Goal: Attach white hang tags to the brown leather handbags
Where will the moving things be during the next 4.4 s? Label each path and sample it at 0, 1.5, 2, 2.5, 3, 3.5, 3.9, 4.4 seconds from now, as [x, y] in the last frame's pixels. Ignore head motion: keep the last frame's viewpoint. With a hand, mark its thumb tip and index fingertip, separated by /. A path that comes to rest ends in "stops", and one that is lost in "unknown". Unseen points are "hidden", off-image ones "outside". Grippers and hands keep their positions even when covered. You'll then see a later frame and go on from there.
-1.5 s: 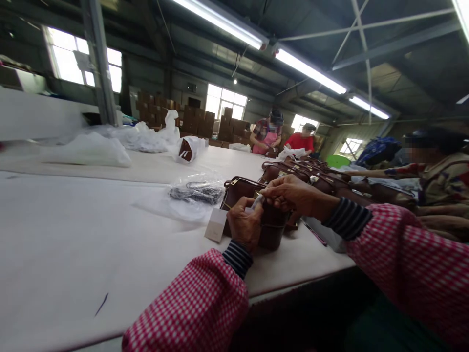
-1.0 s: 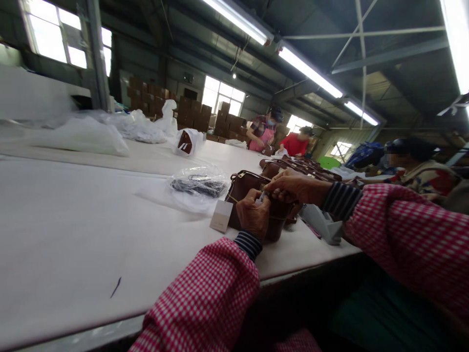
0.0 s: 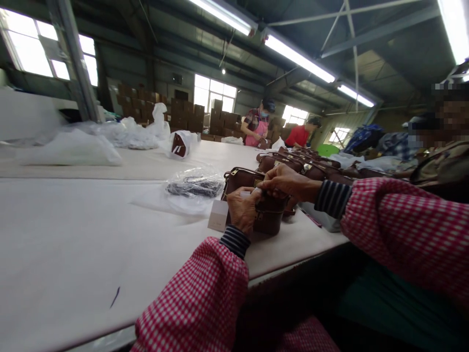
left hand: [261, 189]/[260, 193] [261, 189]/[259, 194] [261, 189]/[263, 191] [260, 189]/[262, 194] [253, 195]/[256, 207] [252, 199]/[252, 205] [260, 193]/[257, 191] [261, 190]/[261, 187]
right hand: [256, 187]/[268, 191] [262, 192]/[261, 191] [265, 191]/[262, 192] [261, 193]/[259, 191] [278, 211]/[274, 211] [261, 207]/[259, 209] [263, 192]/[268, 189] [264, 191]/[268, 188]

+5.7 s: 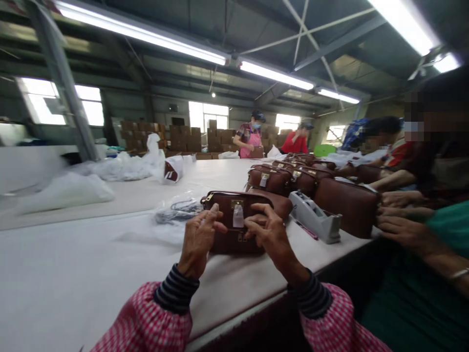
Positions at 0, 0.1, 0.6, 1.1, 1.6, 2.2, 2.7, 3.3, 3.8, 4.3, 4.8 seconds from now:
brown leather handbag: [238, 223] [238, 223] [238, 223] [238, 223] [238, 223] [238, 223] [238, 223] [239, 220] [239, 221] [238, 224] [236, 234]
small white paper tag: [238, 216] [238, 216] [238, 216] [238, 216] [238, 216] [238, 216] [238, 216] [238, 216] [238, 216] [229, 215] [221, 227]
small white folded paper: hidden hidden [197, 249] hidden hidden [222, 256] [228, 252] [232, 253] [245, 250] [235, 246] [229, 254]
left hand: [219, 206]/[223, 217] [207, 211]/[218, 221] [189, 222]/[217, 227] [203, 228]/[218, 243] [215, 233]/[228, 247] [214, 233]/[222, 257] [232, 246]/[232, 253] [231, 251]/[234, 252] [246, 245]/[251, 248] [234, 245]/[237, 246] [227, 252]/[231, 255]
right hand: [244, 220]/[250, 209] [245, 231]/[248, 224] [196, 256]/[199, 258] [204, 255]/[203, 267] [208, 260]/[210, 272] [228, 250]/[228, 260] [246, 236]/[241, 232] [238, 241]/[238, 245] [254, 207]/[254, 195] [249, 210]/[252, 203] [243, 221]/[250, 212]

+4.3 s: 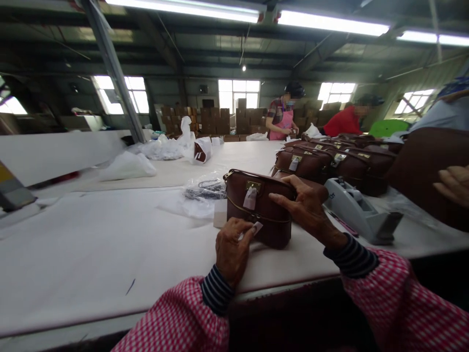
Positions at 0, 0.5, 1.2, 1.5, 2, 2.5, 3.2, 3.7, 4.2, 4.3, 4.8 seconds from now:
brown leather handbag: [260, 208] [258, 217] [263, 215] [263, 216] [263, 216] [265, 217] [267, 219] [277, 219] [268, 229] [272, 224] [271, 220]
small white paper tag: [251, 198] [240, 208] [246, 205] [246, 205] [246, 205] [246, 205] [248, 205] [271, 211] [270, 213] [269, 213] [267, 216]
small white folded paper: [255, 229] [248, 235] [246, 235] [243, 229] [246, 229] [252, 228] [239, 225] [232, 223] [233, 238] [229, 241] [226, 238]
left hand: [254, 228]/[257, 229] [247, 233]/[250, 237] [252, 232]/[251, 235] [248, 227]/[244, 232] [244, 226]/[246, 231] [249, 230]/[249, 234] [236, 223]/[239, 227] [226, 221]/[230, 227] [232, 239]/[232, 242] [231, 242]/[232, 243] [225, 239]/[226, 240]
right hand: [273, 194]/[277, 187] [265, 206]/[274, 197] [270, 206]/[280, 198] [270, 205]/[279, 198] [270, 205]/[277, 197] [276, 203]/[281, 196] [276, 205]/[282, 197] [292, 204]/[294, 191] [250, 218]/[248, 221] [235, 230]/[234, 233] [236, 230]/[233, 228]

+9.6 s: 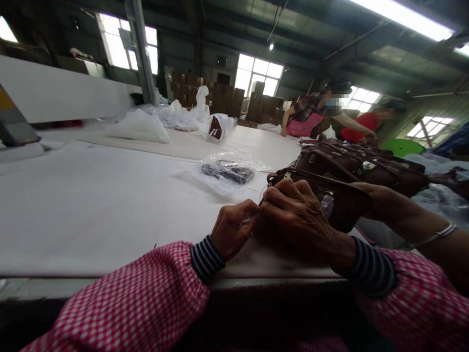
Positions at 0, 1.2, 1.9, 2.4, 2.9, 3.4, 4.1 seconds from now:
left hand: [258, 216]/[262, 218] [258, 213]/[259, 220] [247, 220]/[255, 228] unknown
right hand: [265, 211]/[266, 212] [258, 214]/[264, 214] [260, 217]/[267, 218] [266, 220]/[267, 221] [267, 227]/[266, 226] [266, 222]/[267, 227] [265, 222]/[268, 227]

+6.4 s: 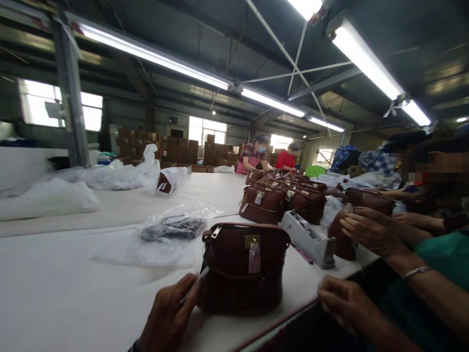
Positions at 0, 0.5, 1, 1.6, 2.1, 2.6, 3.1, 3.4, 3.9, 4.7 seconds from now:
brown leather handbag: [244, 268] [244, 268] [243, 265] [230, 256] [228, 256] [231, 252] [231, 255] [229, 255] [228, 256] [225, 253]
small white folded paper: [202, 277] [200, 282] [199, 283] [198, 286] [198, 288] [201, 289] [201, 293] [197, 290] [197, 291] [192, 295]
left hand: [193, 293]/[206, 292] [197, 287]/[195, 309] [196, 289]/[189, 299] [188, 305]/[195, 309] [198, 289]/[194, 322] [200, 290]/[198, 322] [195, 301]/[199, 322] [199, 290]/[198, 324] [189, 302]/[191, 318] [196, 298]/[192, 329]
right hand: [318, 293]/[326, 306] [200, 299]/[203, 308] [197, 284]/[200, 298] [200, 284]/[209, 299] [196, 295]/[200, 299] [202, 291]/[203, 308] [210, 298]/[206, 307] [214, 298]/[220, 323] [197, 286]/[207, 315] [197, 289]/[195, 308]

